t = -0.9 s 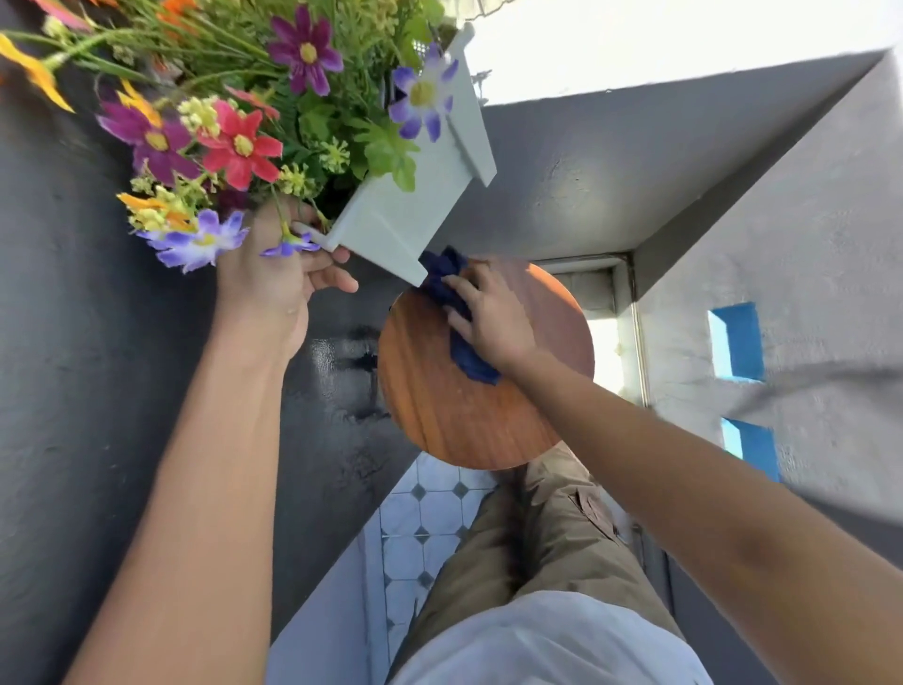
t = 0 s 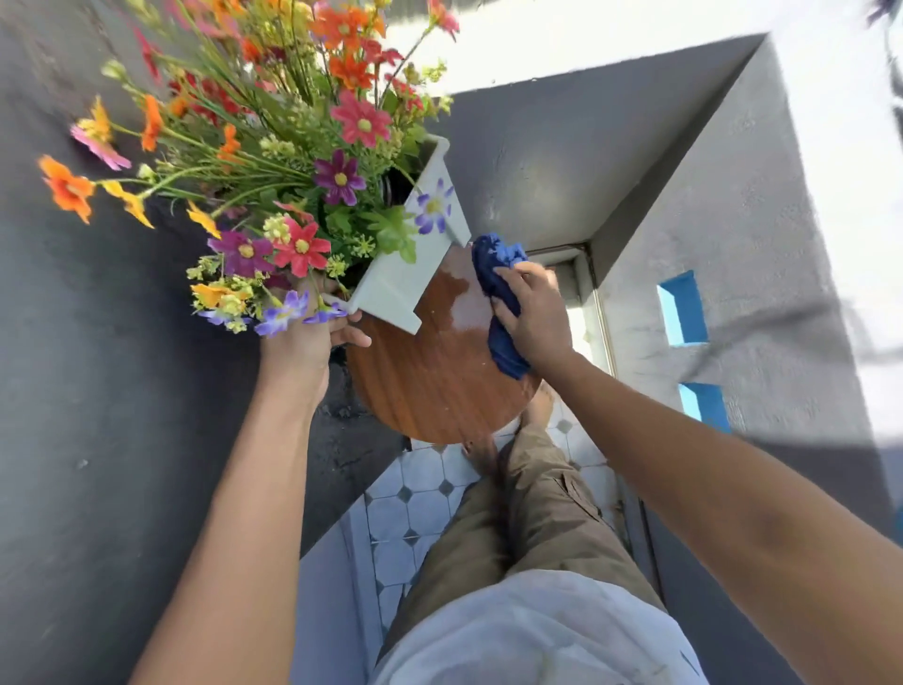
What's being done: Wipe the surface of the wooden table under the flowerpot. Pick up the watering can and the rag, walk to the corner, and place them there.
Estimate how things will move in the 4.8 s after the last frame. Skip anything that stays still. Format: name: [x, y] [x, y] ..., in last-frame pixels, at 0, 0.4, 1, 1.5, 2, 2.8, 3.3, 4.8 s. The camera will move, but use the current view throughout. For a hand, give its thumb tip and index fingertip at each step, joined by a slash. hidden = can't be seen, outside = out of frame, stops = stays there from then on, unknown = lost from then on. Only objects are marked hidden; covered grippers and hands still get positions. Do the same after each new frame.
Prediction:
white flowerpot with colorful flowers: [339, 205] [382, 271] [418, 321] [462, 351] [480, 361] [480, 361] [480, 361] hidden
dark blue rag: [499, 304] [500, 383] [590, 425] [801, 497] hidden outside outside [582, 384]
blue plastic watering can: hidden outside outside outside outside outside [677, 429] [554, 374]
left hand: [328, 293]/[338, 294] [389, 380]/[403, 382] [500, 415]/[502, 406] [569, 418]/[595, 447] outside outside [799, 471]/[770, 479] [559, 348]/[575, 359]
right hand: [499, 301]/[503, 272] [510, 413]/[503, 380] [593, 416]/[610, 389] [838, 480]/[858, 429] unknown

